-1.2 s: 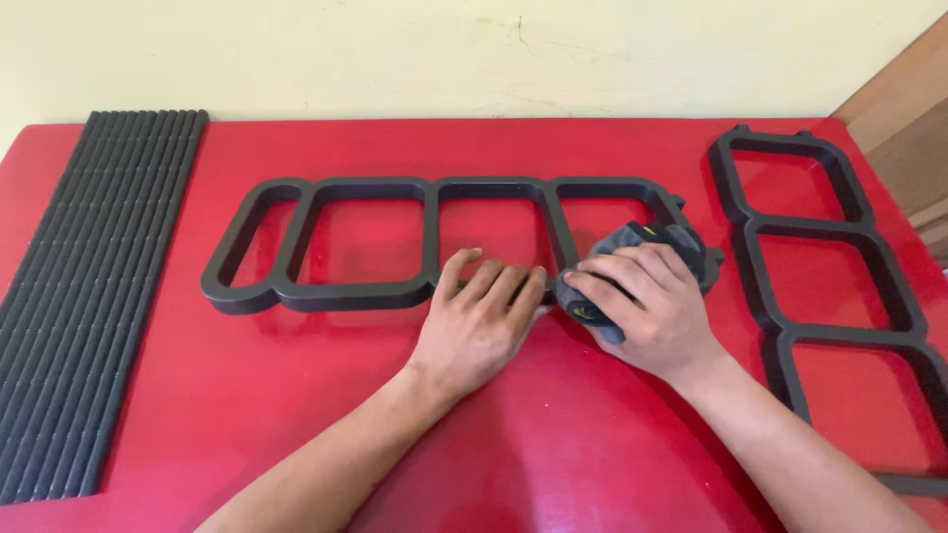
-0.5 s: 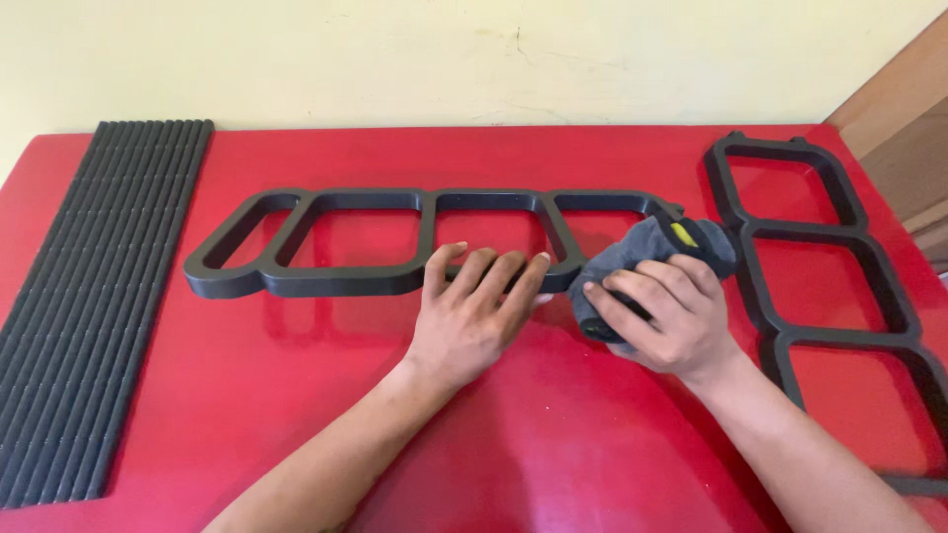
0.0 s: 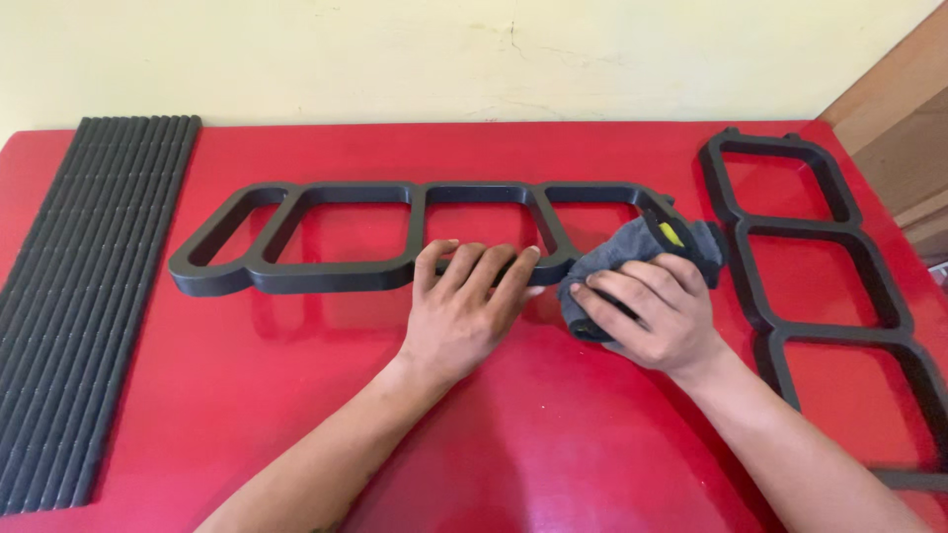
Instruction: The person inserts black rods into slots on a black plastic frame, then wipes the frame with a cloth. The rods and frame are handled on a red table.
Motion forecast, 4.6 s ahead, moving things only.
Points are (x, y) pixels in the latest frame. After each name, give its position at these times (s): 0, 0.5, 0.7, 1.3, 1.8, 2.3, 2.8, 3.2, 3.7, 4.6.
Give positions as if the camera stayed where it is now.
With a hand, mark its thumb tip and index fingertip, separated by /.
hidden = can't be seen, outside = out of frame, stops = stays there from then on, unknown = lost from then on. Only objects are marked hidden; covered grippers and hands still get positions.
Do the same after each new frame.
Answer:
black plastic ladder-like frame: (437, 237) (448, 237) (454, 234) (487, 219) (492, 236) (476, 234) (536, 233) (541, 236) (551, 216) (575, 215)
gray cloth: (641, 266) (705, 253) (694, 254) (739, 247) (680, 257) (705, 250) (647, 270) (680, 250) (680, 235) (675, 240)
left hand: (536, 285)/(530, 248) (547, 277)/(539, 241) (559, 269)/(553, 232) (590, 243)/(578, 208) (609, 255)/(610, 214) (568, 240)/(545, 183) (554, 250)/(569, 218) (547, 262)/(565, 226) (540, 248)/(512, 242) (570, 257)/(556, 219)
right hand: (591, 303)/(583, 290) (648, 273)/(660, 277) (640, 276)/(643, 275) (728, 260)/(734, 244) (650, 265)/(649, 256) (680, 235)/(705, 224) (634, 262)/(648, 248) (657, 238)/(691, 221) (672, 231)/(685, 198) (672, 234)/(688, 214)

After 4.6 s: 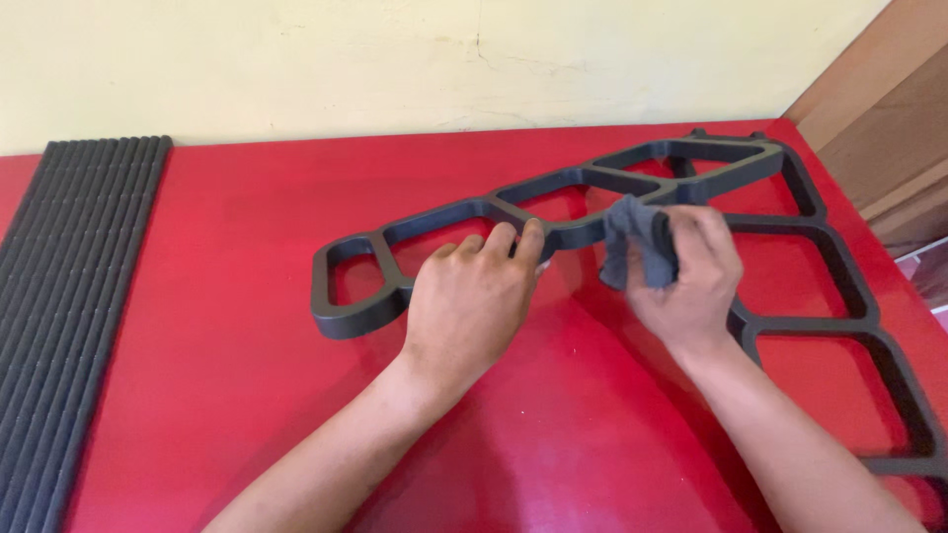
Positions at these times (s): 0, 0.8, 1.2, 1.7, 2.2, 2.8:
black plastic ladder-like frame: (541, 222) (545, 229) (562, 218) (563, 211) (570, 210) (596, 154)
gray cloth: (640, 241) (623, 246) (602, 258) (581, 269) (605, 256) (629, 253)
left hand: (539, 263)/(523, 227) (495, 286)/(508, 266) (505, 293)/(528, 246) (492, 306)/(536, 203) (506, 299)/(529, 206) (507, 281)/(521, 203)
right hand: (637, 236)/(650, 216) (619, 245)/(619, 210) (600, 255)/(607, 219) (574, 278)/(574, 243) (599, 259)/(602, 228) (626, 248)/(637, 223)

